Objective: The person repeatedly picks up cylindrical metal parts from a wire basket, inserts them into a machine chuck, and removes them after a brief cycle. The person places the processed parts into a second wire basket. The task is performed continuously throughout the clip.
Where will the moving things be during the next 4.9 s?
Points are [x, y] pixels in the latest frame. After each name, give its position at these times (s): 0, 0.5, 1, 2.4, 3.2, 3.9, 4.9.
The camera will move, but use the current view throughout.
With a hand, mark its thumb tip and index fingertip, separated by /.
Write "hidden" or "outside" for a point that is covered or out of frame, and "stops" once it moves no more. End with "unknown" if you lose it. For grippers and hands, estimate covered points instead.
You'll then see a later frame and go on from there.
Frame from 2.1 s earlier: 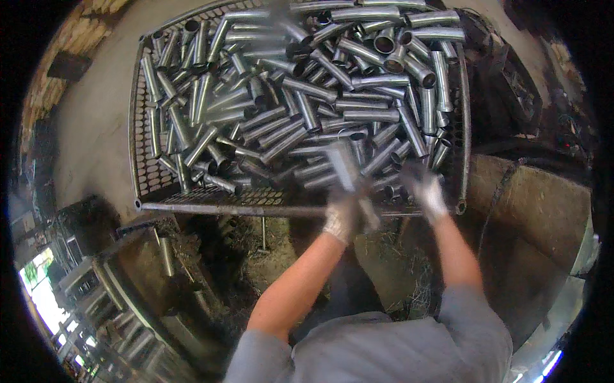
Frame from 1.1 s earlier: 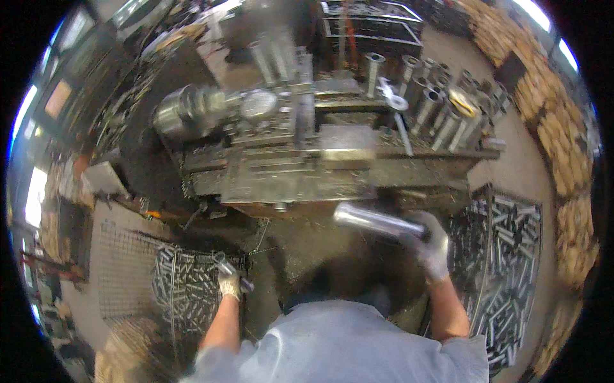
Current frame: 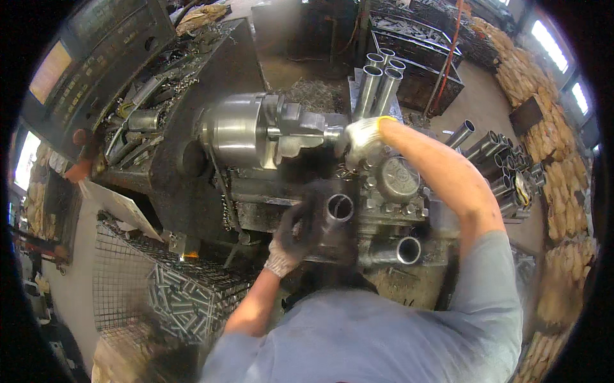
flared steel tube: [393, 252] [393, 252] [393, 252] [340, 273] [266, 258] [275, 185] [335, 131]
flared steel tube: [332, 132] [332, 132] [343, 130] [386, 248] stops
steel half sleeve: hidden hidden hidden [288, 256] [254, 260] [284, 201] hidden
steel half sleeve: hidden hidden hidden [315, 234] [317, 234] [297, 186] hidden
left hand: [313, 233]/[300, 208] [259, 180]/[238, 153] [269, 138]/[252, 123] [277, 231]/[298, 232] [237, 227]/[268, 228] [260, 153]/[265, 132] [180, 251]/[190, 254]
right hand: [358, 169]/[345, 159] [327, 99]/[328, 87] [350, 145]/[354, 135] [338, 290]/[338, 272] [333, 265]/[338, 249] [298, 220]/[296, 173] [347, 152]/[351, 140]

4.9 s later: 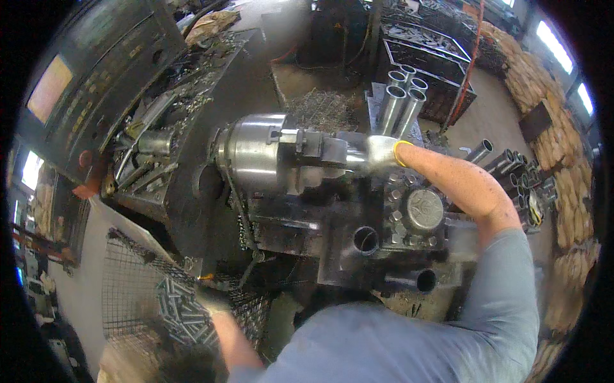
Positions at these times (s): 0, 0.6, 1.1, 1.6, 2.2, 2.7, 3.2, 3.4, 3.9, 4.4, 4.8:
flared steel tube: [411, 281] [411, 281] [411, 281] [410, 278] outside outside outside stops
left hand: [195, 279]/[205, 281] [168, 262]/[155, 258] [138, 135]/[111, 126] [311, 347]/[302, 341] outside outside outside unknown
right hand: [367, 176]/[370, 162] [482, 214]/[486, 205] [460, 283]/[463, 275] [403, 275]/[411, 261] outside outside unknown

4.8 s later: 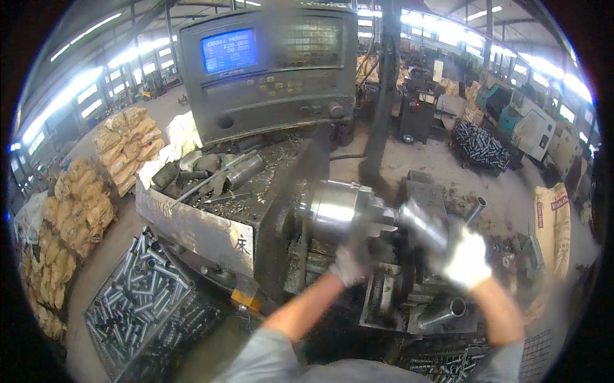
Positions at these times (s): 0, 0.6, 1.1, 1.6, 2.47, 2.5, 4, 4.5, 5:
flared steel tube: [442, 313] [442, 313] [439, 306] [345, 305] [398, 224] [397, 224] [398, 226] hidden hidden
flared steel tube: [424, 226] [416, 338] hidden hidden hidden hidden hidden hidden hidden
steel half sleeve: [422, 233] [368, 321] [360, 326] [336, 306] hidden hidden hidden hidden hidden
steel half sleeve: [429, 224] [386, 309] [386, 309] [388, 294] hidden hidden hidden hidden hidden
left hand: [389, 247]/[377, 218] [363, 305]/[375, 304] [359, 305]/[371, 310] [337, 280]/[351, 283] [249, 318]/[252, 313] [239, 316]/[246, 312] [336, 238]/[333, 220] outside outside
right hand: [435, 255]/[446, 220] [422, 368]/[430, 360] [427, 323]/[432, 310] [389, 299]/[390, 298] [407, 242]/[404, 224] [404, 243]/[401, 224] [380, 329]/[376, 321] [299, 364]/[297, 357] [240, 375]/[239, 371]

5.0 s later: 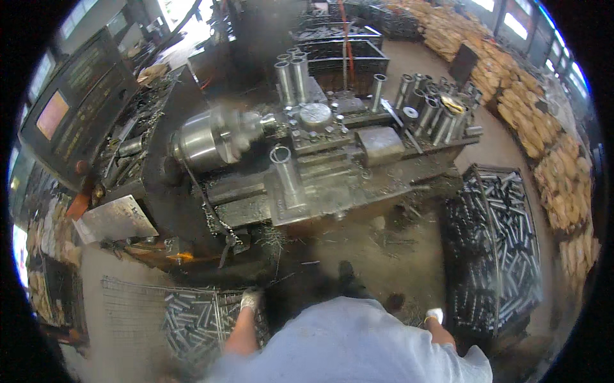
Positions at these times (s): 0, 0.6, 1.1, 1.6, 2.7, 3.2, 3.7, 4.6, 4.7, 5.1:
flared steel tube: [286, 174] [286, 174] [286, 174] [286, 174] [286, 174] [286, 174] [286, 174] [241, 189] [239, 204] [258, 166]
flared steel tube: [267, 123] [267, 123] [267, 123] [267, 123] [266, 122] [290, 110] [285, 209] [337, 174] stops
steel half sleeve: hidden hidden hidden hidden hidden [301, 120] [280, 226] [236, 200] [234, 212] [258, 173]
steel half sleeve: hidden hidden hidden hidden hidden [305, 109] [297, 150] [287, 205] [291, 201] [268, 167]
left hand: [262, 287]/[260, 289] [176, 274]/[175, 283] [207, 274]/[211, 272] [227, 268]/[228, 268] [211, 112]/[207, 107] [228, 149]/[224, 132] [261, 209]/[274, 205] [214, 181]/[237, 175] [209, 193]/[235, 185] [220, 185]/[246, 167]
right hand: [427, 314]/[429, 316] [401, 105]/[400, 100] [293, 141]/[288, 135] [293, 52]/[293, 48] [284, 135]/[285, 134] [308, 136]/[311, 120] [303, 241]/[305, 234] [291, 219]/[293, 207] [287, 207]/[290, 199] [255, 195]/[265, 173]

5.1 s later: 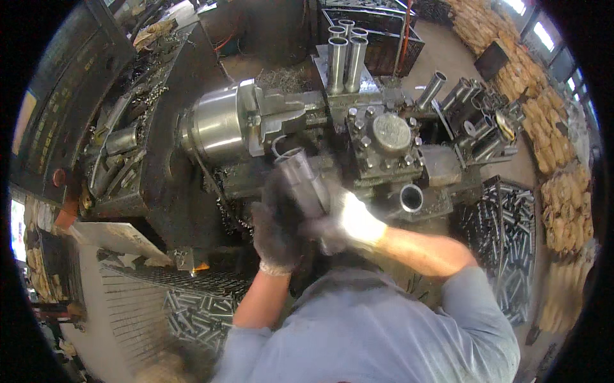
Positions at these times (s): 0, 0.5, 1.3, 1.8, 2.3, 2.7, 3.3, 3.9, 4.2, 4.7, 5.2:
flared steel tube: [305, 190] [319, 106] [297, 115] [310, 108] [310, 108] [310, 108] hidden hidden hidden hidden hidden
flared steel tube: [403, 200] [403, 200] [403, 200] [403, 200] [403, 200] [396, 208] outside outside stops
left hand: [250, 208]/[282, 179] [265, 226]/[266, 220] [189, 279]/[197, 279] [142, 241]/[128, 235] [97, 137]/[74, 132] [324, 306]/[317, 304] outside outside/[449, 382] outside outside outside
right hand: [301, 231]/[309, 191] [344, 110]/[339, 99] [314, 126]/[305, 110] [452, 123]/[450, 115] [463, 212]/[463, 204] [396, 213]/[398, 190] outside outside outside outside outside

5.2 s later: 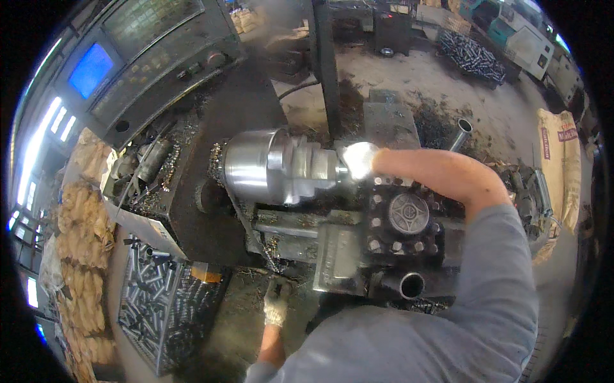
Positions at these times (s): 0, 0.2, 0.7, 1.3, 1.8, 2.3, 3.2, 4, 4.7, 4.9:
flared steel tube: [401, 284] [401, 284] [401, 284] [401, 284] [401, 284] [337, 316] [306, 180] [363, 167] [349, 168] [361, 167]
flared steel tube: [341, 166] [343, 168] [411, 116] [341, 273] [458, 356] hidden hidden hidden hidden hidden
steel half sleeve: hidden hidden [410, 123] [340, 274] [301, 273] [316, 305] [322, 197] hidden hidden hidden
steel half sleeve: hidden hidden [417, 115] [351, 271] [343, 265] [343, 265] [332, 183] hidden hidden hidden
left hand: [284, 288]/[284, 285] [274, 272]/[272, 266] [279, 139]/[260, 119] [343, 257]/[346, 247] [298, 248]/[319, 248] [322, 284]/[343, 289] [283, 195]/[272, 160] [233, 290]/[240, 285] [206, 286]/[214, 277] [204, 286]/[212, 286]
right hand: [353, 185]/[350, 165] [357, 188]/[355, 169] [416, 149]/[425, 124] [342, 288]/[344, 276] [438, 375]/[447, 373] [357, 304]/[356, 287] [326, 224]/[337, 176] [389, 186]/[388, 171] [364, 185]/[364, 169] [379, 183]/[382, 171]

